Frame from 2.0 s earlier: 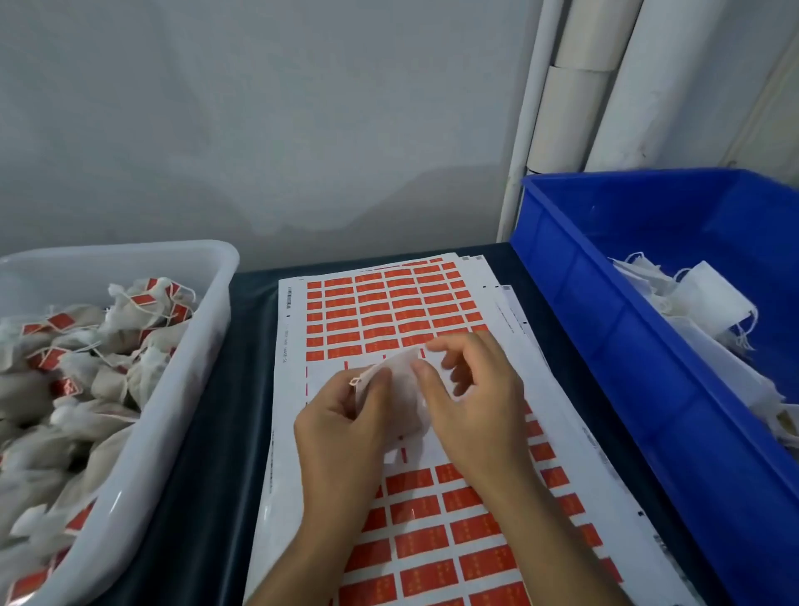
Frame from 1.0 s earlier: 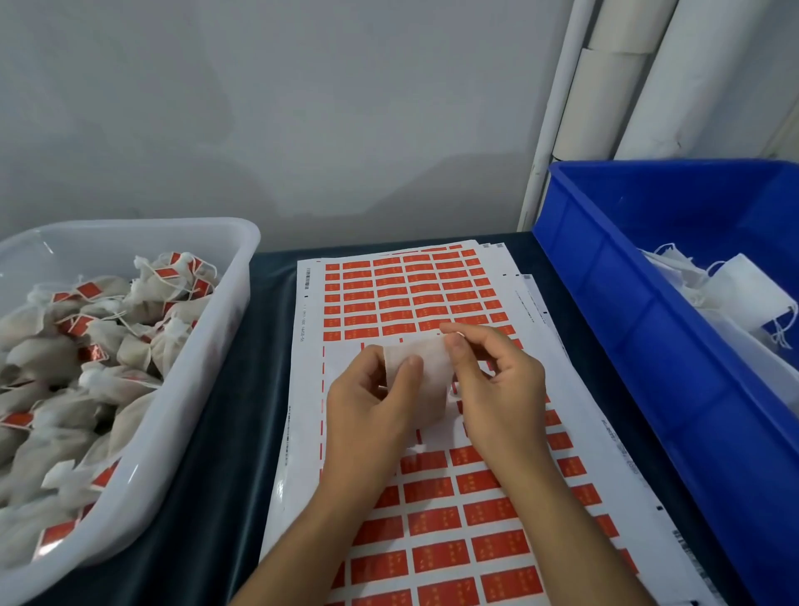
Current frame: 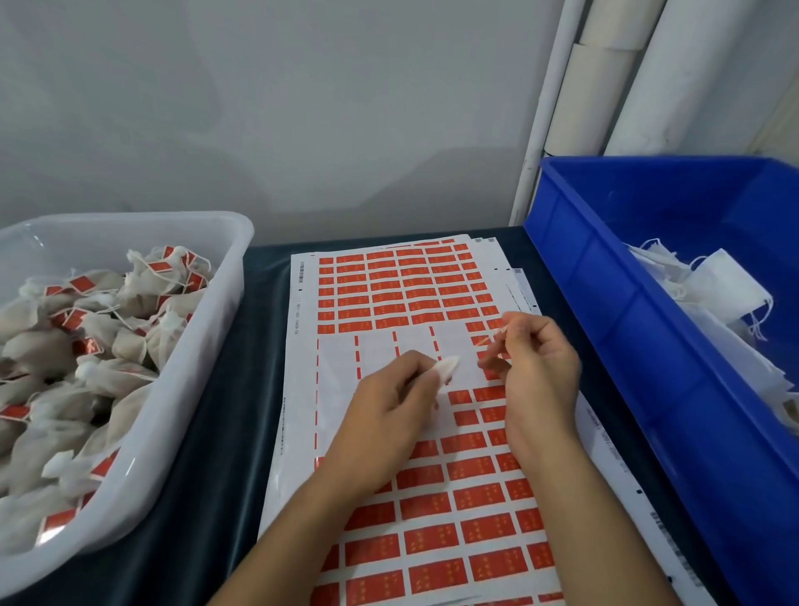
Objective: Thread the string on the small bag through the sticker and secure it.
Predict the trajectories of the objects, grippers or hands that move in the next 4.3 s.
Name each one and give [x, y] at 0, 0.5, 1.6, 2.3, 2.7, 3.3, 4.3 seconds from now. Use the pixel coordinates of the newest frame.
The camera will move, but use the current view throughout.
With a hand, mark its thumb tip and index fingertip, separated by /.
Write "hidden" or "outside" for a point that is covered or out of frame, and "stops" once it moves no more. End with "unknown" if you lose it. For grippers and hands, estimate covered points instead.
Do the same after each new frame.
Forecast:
small white drawstring bag: [437, 377] [408, 356] [392, 349] [404, 374] [416, 378] [393, 363] [399, 365]
left hand: [439, 362]/[447, 389] [405, 341]/[417, 357] [391, 329]/[416, 330] [422, 363]/[423, 368] [429, 369]/[440, 369] [405, 349]/[408, 352] [411, 345]/[430, 379]
right hand: [521, 312]/[503, 321] [421, 343]/[419, 307] [421, 357]/[417, 351] [422, 348]/[422, 350] [438, 342]/[426, 348] [415, 360]/[407, 356] [419, 352]/[422, 341]

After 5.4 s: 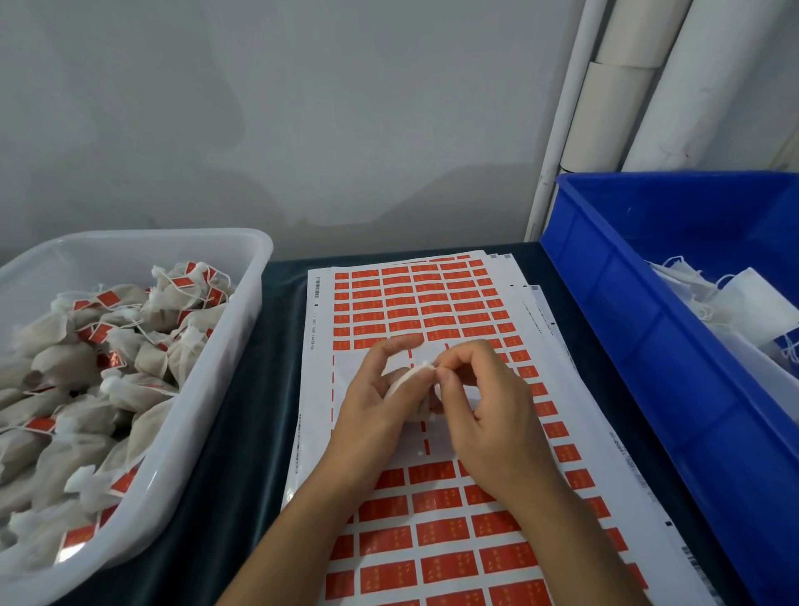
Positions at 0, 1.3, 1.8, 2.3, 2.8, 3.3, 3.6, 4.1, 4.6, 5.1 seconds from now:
small white drawstring bag: [415, 387] [412, 391] [415, 396] [421, 401] [433, 430] [402, 400] [420, 388] [417, 392] stops
sheet of red stickers: [434, 422] [434, 422] [434, 422] [434, 422] [434, 422] [434, 422] [425, 399] [422, 404] stops
left hand: [429, 364]/[431, 348] [430, 373]/[442, 377] [441, 380]/[451, 384] [453, 382]/[470, 384] [469, 414]/[478, 422] [396, 360]/[403, 359] [414, 362]/[418, 356] stops
right hand: [437, 372]/[437, 369] [472, 361]/[459, 337] [485, 343]/[467, 358] [462, 362]/[461, 404] [516, 332]/[497, 382] [436, 411]/[480, 381] [422, 400]/[463, 357] [425, 390]/[458, 370] [430, 380]/[456, 377] [432, 379]/[455, 377]

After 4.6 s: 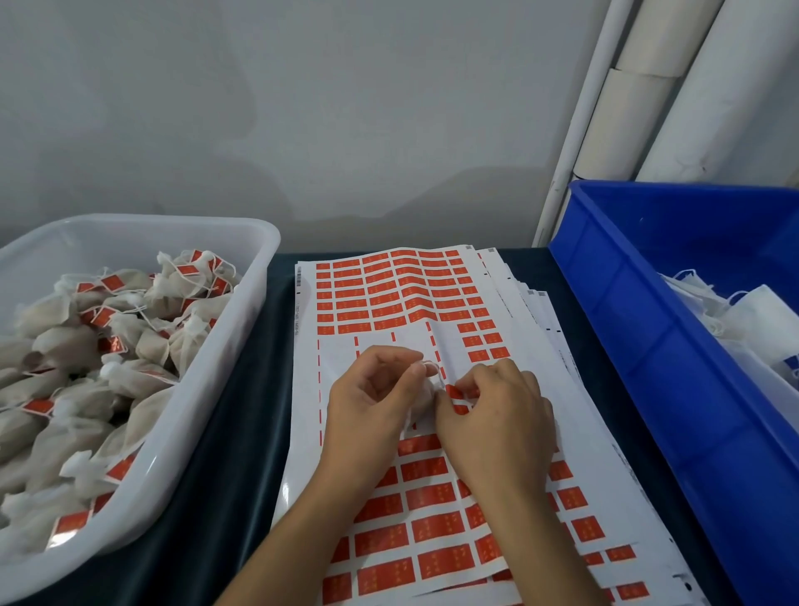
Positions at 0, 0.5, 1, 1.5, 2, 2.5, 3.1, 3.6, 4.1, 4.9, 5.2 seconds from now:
small white drawstring bag: [423, 397] [421, 398] [419, 400] [418, 402] [418, 402] [417, 403] [417, 402] [415, 402] [412, 404] [399, 398] [399, 404]
red sticker label: [454, 392] [454, 392] [459, 393] [463, 394] [467, 395] [469, 395] [472, 397] [472, 366] [472, 332] [458, 336] [461, 340]
left hand: [419, 360]/[423, 354] [419, 362]/[421, 358] [416, 364]/[417, 359] [410, 365]/[412, 359] [409, 364]/[413, 361] [409, 366]/[412, 361] [410, 364]/[412, 359] [413, 366]/[415, 359] [416, 369]/[416, 364] [429, 374]/[439, 387] [416, 367]/[433, 386]
right hand: [433, 382]/[459, 381] [435, 381]/[458, 381] [451, 375]/[466, 384] [451, 374]/[468, 383] [444, 379]/[469, 376] [453, 378]/[468, 383] [456, 379]/[469, 382] [509, 351]/[513, 360] [463, 361]/[462, 348] [445, 376]/[453, 355] [447, 375]/[454, 350]

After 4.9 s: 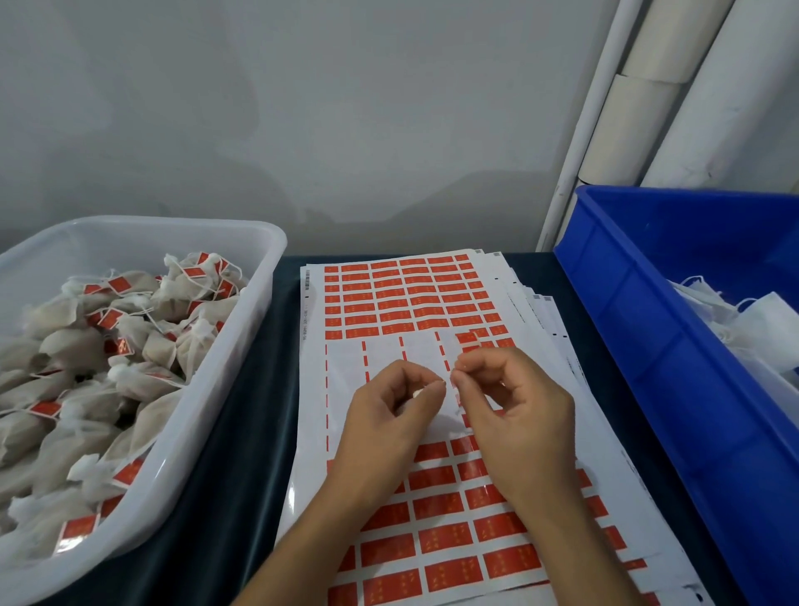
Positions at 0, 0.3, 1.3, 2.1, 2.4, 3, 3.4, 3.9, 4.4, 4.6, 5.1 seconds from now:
small white drawstring bag: [407, 402] [407, 409] [411, 414] [410, 418] [410, 419] [409, 418] [403, 413] [402, 407] [401, 407] [403, 408] [399, 400]
red sticker label: [467, 341] [470, 345] [456, 368] [447, 370] [447, 369] [431, 372] [429, 374] [435, 377] [430, 373] [433, 373] [448, 380]
left hand: [437, 379]/[447, 392] [424, 371]/[441, 391] [426, 369]/[446, 385] [425, 368]/[445, 384] [426, 370]/[446, 383] [418, 364]/[432, 380] [421, 364]/[432, 374] [426, 366]/[438, 376] [423, 365]/[436, 380] [421, 369]/[436, 385] [441, 382]/[430, 380]
right hand: [454, 381]/[462, 361] [456, 380]/[463, 355] [456, 373]/[451, 371] [449, 376]/[443, 370] [447, 375]/[444, 369] [455, 369]/[440, 360] [443, 382]/[442, 375] [452, 375]/[451, 376] [450, 372]/[443, 357] [442, 378]/[440, 378] [456, 382]/[453, 388]

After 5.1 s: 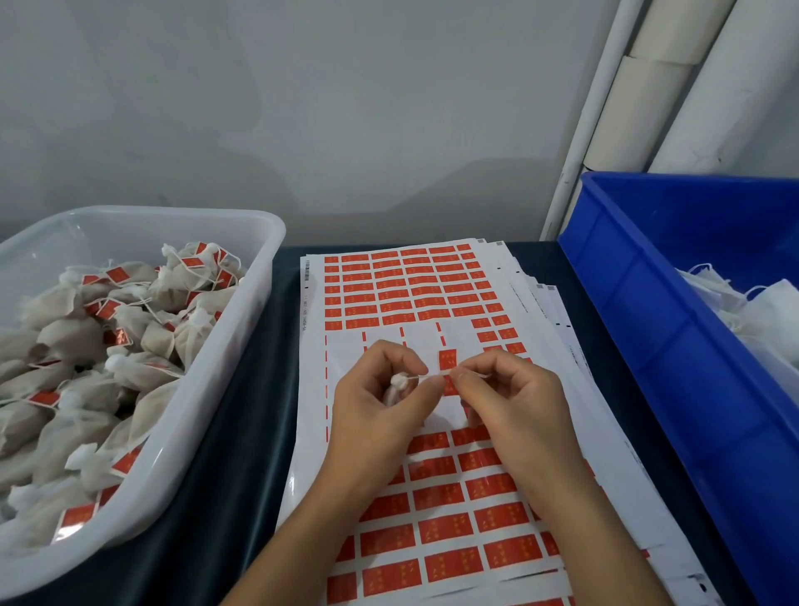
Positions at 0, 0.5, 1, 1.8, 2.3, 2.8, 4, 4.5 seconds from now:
red sticker label: [448, 370] [441, 369] [449, 378] [447, 379] [449, 379] [447, 388] [445, 392] [446, 381]
left hand: [441, 371]/[430, 369] [446, 371]/[441, 355] [452, 372]/[449, 365] [447, 374]/[448, 373] [447, 375]/[449, 381] [442, 368]/[451, 385] [437, 372]/[447, 384] [430, 363]/[444, 374]
right hand: [457, 372]/[454, 377] [463, 363]/[455, 371] [471, 359]/[462, 357] [471, 358]/[462, 363] [471, 358]/[463, 363] [448, 371]/[447, 374] [450, 375]/[445, 380] [436, 383]/[433, 391]

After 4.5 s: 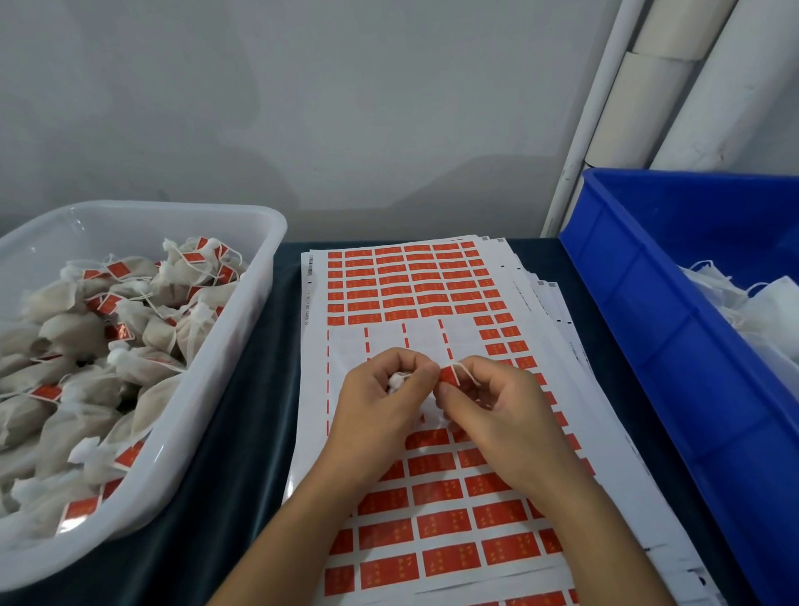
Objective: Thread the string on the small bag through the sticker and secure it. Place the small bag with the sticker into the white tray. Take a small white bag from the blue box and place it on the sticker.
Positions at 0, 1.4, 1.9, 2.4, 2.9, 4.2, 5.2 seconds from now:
small white drawstring bag: [399, 385] [360, 311] hidden hidden hidden hidden hidden
small white drawstring bag: hidden hidden hidden hidden hidden [700, 268] [404, 339]
left hand: [432, 358]/[446, 370] [336, 304]/[327, 266] [138, 298]/[161, 291] [390, 316]/[408, 308] [445, 372]/[460, 359] [465, 395]/[476, 371] [395, 330]/[405, 340]
right hand: [438, 378]/[435, 387] [341, 305]/[341, 290] [162, 324]/[139, 311] [360, 348]/[368, 301] [446, 393]/[436, 366] [702, 264]/[702, 289] [428, 335]/[444, 314]

